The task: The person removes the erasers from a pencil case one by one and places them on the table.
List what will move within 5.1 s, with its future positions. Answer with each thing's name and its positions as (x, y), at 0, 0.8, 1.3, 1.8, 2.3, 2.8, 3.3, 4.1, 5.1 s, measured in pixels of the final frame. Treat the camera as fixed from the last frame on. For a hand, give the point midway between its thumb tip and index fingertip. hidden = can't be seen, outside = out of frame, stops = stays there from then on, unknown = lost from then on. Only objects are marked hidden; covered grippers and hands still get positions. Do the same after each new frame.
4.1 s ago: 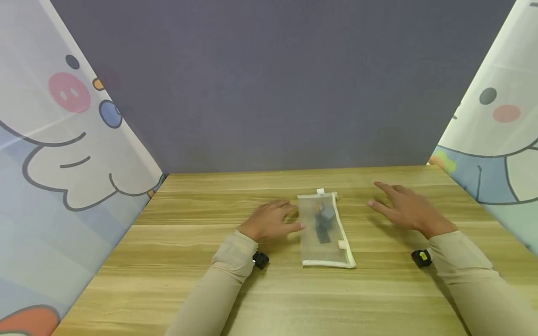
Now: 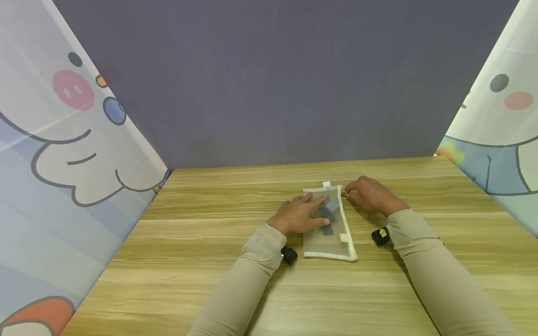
right hand: (348, 197) (350, 202) (348, 195) (348, 196) (350, 202) (350, 204) (351, 207) (355, 217) (358, 226)

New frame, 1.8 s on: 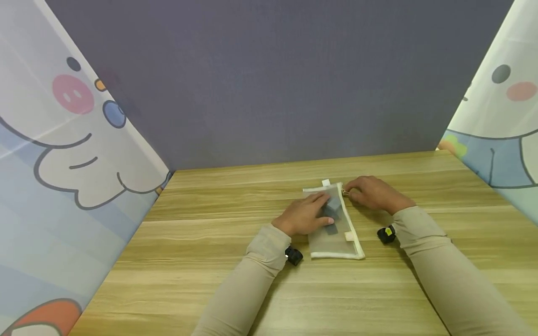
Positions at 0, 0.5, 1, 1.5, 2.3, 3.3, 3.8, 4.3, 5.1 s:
right hand: (349, 194) (351, 199) (351, 201) (352, 205) (356, 214) (359, 223) (360, 228) (355, 224) (363, 232)

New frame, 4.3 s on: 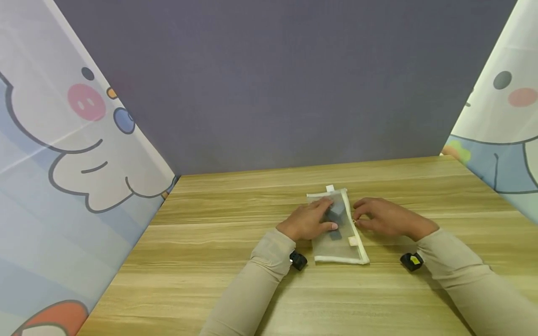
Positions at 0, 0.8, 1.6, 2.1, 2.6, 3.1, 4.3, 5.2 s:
left hand: (338, 214) (338, 214) (338, 215) (339, 215) (333, 211) (333, 211) (345, 214) (353, 216)
right hand: (357, 228) (366, 235) (370, 246) (372, 252) (372, 256) (366, 258) (361, 238) (359, 227)

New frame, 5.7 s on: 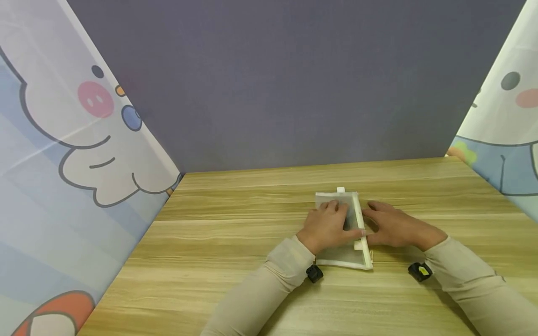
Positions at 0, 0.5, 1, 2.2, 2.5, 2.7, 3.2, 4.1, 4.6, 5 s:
left hand: (360, 223) (363, 221) (361, 211) (338, 212) (334, 213) (336, 215) (339, 220) stops
right hand: (361, 228) (358, 233) (358, 232) (360, 233) (359, 234) (358, 233) (359, 232) (359, 228) (354, 220) (349, 219)

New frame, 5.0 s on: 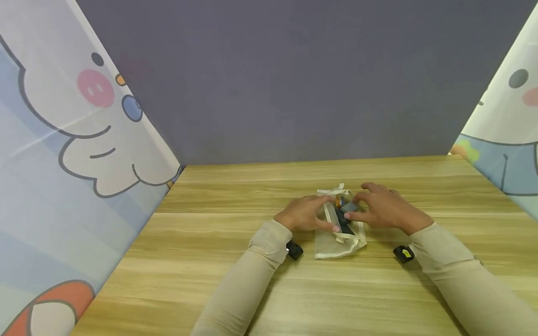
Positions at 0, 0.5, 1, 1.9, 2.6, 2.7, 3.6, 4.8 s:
gray-blue eraser: (350, 207) (350, 209) (350, 210) (351, 209) (352, 206) (353, 204) (363, 197) (384, 193)
right hand: (351, 213) (353, 216) (351, 214) (351, 213) (354, 209) (354, 209) (364, 200) (387, 195)

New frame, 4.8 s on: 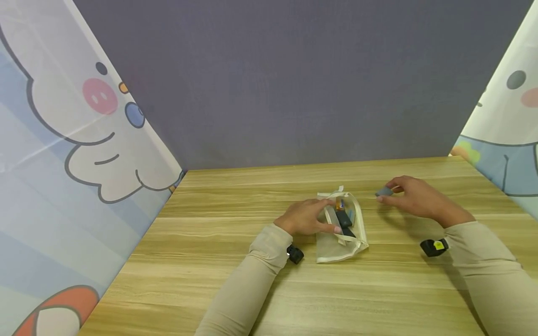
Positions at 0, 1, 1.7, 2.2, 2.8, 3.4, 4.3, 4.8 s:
gray-blue eraser: (384, 192) (396, 193) (402, 196) (406, 198) (407, 198) (407, 199) (404, 204) hidden
right hand: (387, 194) (398, 194) (406, 197) (411, 199) (413, 200) (413, 201) (406, 192) (389, 190)

